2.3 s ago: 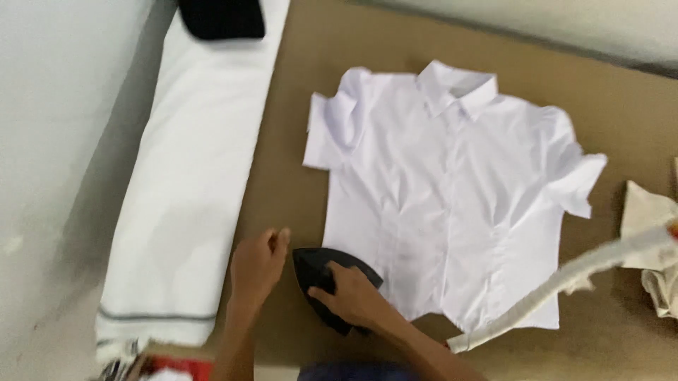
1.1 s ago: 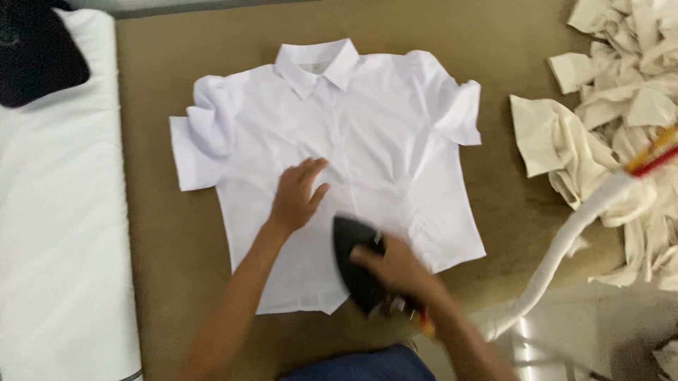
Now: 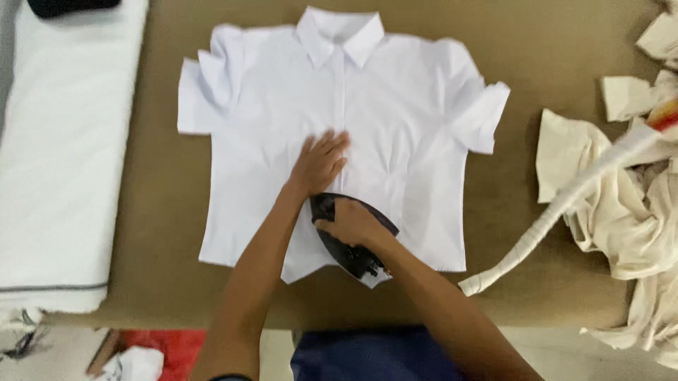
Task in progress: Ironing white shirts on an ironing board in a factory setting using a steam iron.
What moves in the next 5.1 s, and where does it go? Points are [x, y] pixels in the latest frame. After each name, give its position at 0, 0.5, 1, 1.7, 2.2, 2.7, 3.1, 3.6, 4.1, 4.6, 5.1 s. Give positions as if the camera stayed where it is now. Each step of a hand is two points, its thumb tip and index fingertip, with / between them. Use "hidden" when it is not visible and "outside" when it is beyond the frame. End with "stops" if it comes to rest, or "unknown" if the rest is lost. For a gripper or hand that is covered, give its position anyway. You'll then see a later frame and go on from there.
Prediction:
black steam iron: [353, 233] [379, 280] [437, 293] [546, 245] stops
white short-sleeved blouse: [339, 143] [339, 143] [339, 143] [342, 150] [314, 299] [294, 295] outside outside outside outside hidden
left hand: [347, 160]/[349, 142] [344, 178]/[343, 154] [357, 307]/[366, 278] [219, 228]/[206, 225] unknown
right hand: [318, 218]/[332, 223] [348, 283]/[364, 267] [390, 309]/[406, 302] [472, 224]/[492, 219] [415, 301]/[430, 283] [417, 327]/[426, 315] outside outside outside outside outside

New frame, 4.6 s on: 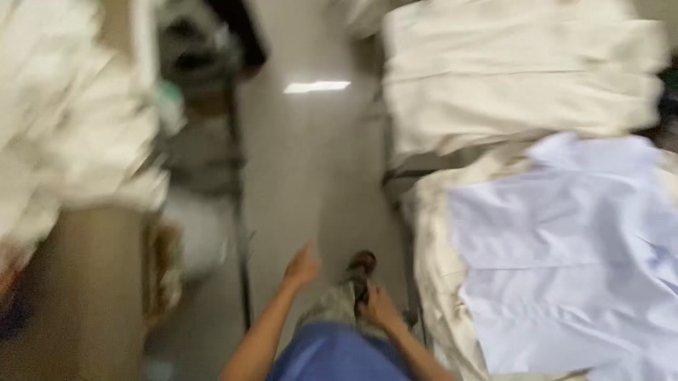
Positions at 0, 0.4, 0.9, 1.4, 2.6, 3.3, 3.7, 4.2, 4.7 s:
cream long-sleeved shirt: hidden hidden outside [1, 358] outside outside outside outside outside
left hand: [317, 273]/[310, 254] [92, 342]/[72, 335] outside outside outside outside outside outside outside
right hand: [359, 310]/[365, 295] [178, 326]/[178, 302] [26, 289]/[35, 273] outside outside outside outside outside outside

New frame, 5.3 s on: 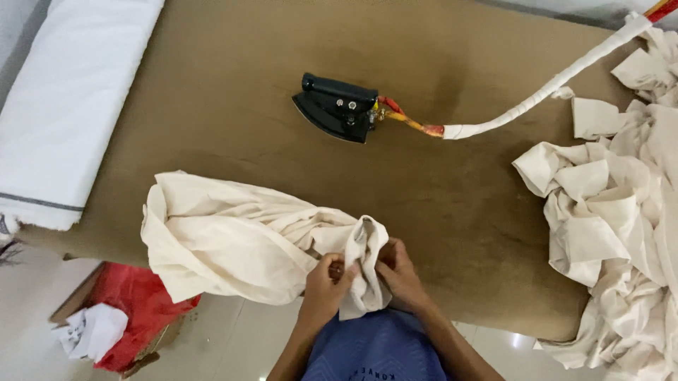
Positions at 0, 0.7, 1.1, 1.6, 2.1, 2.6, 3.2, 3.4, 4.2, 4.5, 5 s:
cream long-sleeved shirt: [260, 241] [260, 236] [264, 272] [326, 356] [328, 362] [319, 322] [208, 296] [241, 242] [241, 240] [238, 228] [240, 220]
left hand: [355, 266]/[347, 265] [330, 344]/[323, 320] outside/[280, 374] outside outside outside [26, 264]/[18, 273] [177, 161]/[158, 163] [192, 151]/[176, 166] [172, 135]/[162, 154] [188, 129]/[177, 141]
right hand: [377, 261]/[378, 245] [359, 311]/[359, 322] [305, 353]/[283, 338] outside outside/[312, 377] [360, 350]/[359, 334] [437, 271]/[435, 265] [457, 216]/[462, 196] [473, 228]/[477, 242] [501, 210]/[503, 192] [490, 206]/[489, 195]

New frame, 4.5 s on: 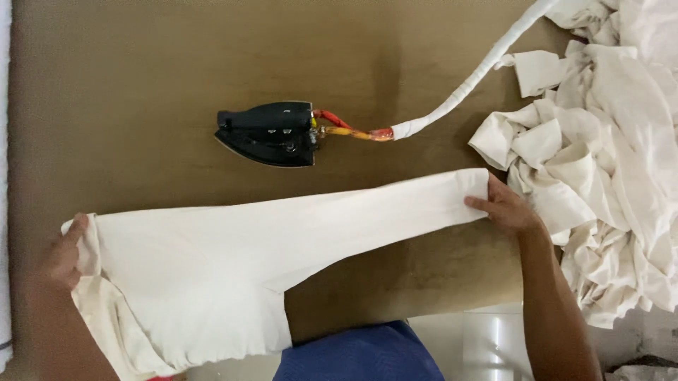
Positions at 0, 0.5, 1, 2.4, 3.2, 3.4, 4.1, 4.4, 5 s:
black steam iron: [269, 133] [269, 133] [269, 133] [466, 202] [330, 272] [309, 262] [210, 235] [190, 222] [443, 203]
cream long-sleeved shirt: [207, 280] [205, 272] [200, 275] [196, 276] [196, 276] [196, 276] [200, 288] [207, 293] [192, 276]
left hand: [88, 214]/[86, 234] [104, 203]/[98, 216] [283, 222]/[265, 201] [269, 296]/[286, 265] [267, 311]/[267, 259] [230, 270]/[212, 242] [107, 239]/[109, 226] [31, 322]/[25, 306] [91, 304]/[78, 286]
right hand: [466, 200]/[464, 178] [455, 197]/[451, 183] [456, 175]/[462, 184] [454, 193]/[463, 188] [299, 302]/[312, 272] [271, 280]/[291, 257] [143, 243]/[177, 218] [114, 229]/[147, 207] [423, 181]/[443, 188]

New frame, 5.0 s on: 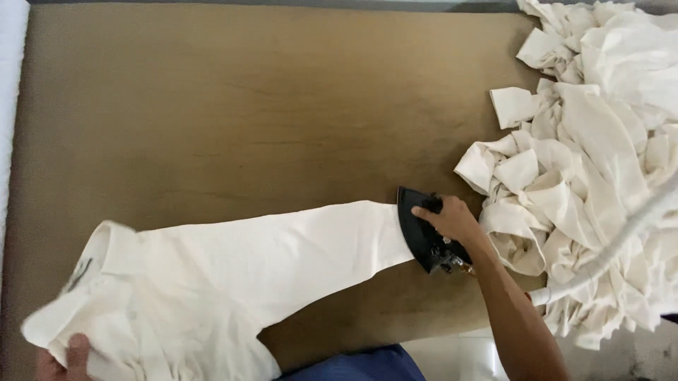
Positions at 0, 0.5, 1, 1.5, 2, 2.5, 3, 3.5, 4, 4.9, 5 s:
black steam iron: [430, 229] [354, 104] [354, 104] [354, 104] [354, 104] [354, 104] [348, 110] [314, 174] [280, 280] outside outside
cream long-sleeved shirt: [185, 307] [283, 280] [410, 309] [442, 272] [388, 263] [382, 257] [382, 258] [389, 279] [354, 313] [180, 368] [180, 368]
left hand: [81, 339]/[68, 322] [271, 295]/[257, 275] outside [105, 370]/[102, 357] [247, 232]/[239, 216] [315, 196]/[302, 202] [287, 215]/[278, 218] [161, 285]/[144, 289] [47, 378]/outside outside outside
right hand: [411, 208]/[430, 214] [338, 156]/[347, 146] [424, 269]/[426, 251] [389, 200]/[393, 199] [364, 172]/[373, 173] [365, 165]/[381, 152] [336, 110]/[353, 116] [291, 157]/[319, 167] [242, 302]/[272, 276] outside outside

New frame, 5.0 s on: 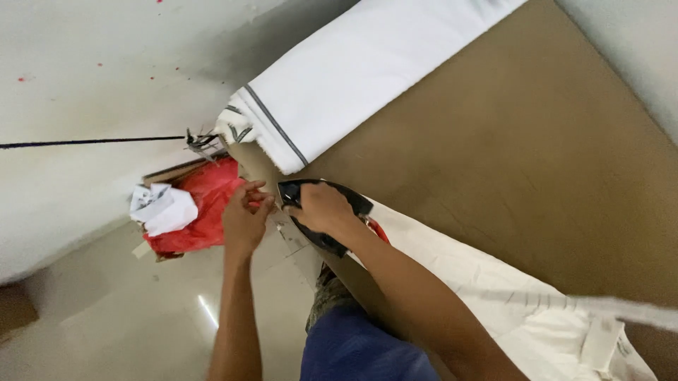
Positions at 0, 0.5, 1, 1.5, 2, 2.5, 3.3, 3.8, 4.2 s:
black steam iron: [323, 214] [473, 286] [520, 312] [644, 231] stops
cream long-sleeved shirt: [551, 344] [551, 344] [551, 344] outside outside outside [474, 305] [462, 301] [450, 307]
left hand: [272, 199]/[267, 183] [363, 227]/[359, 198] [407, 246]/[411, 221] [528, 287]/[512, 268] [439, 280]/[430, 268] [406, 255]/[395, 248] [408, 179]/[411, 135] [335, 252]/[326, 249] [340, 256]/[321, 235]
right hand: [291, 212]/[310, 207] [466, 258]/[479, 269] [518, 290]/[529, 293] [655, 276]/[674, 267] outside outside outside outside outside

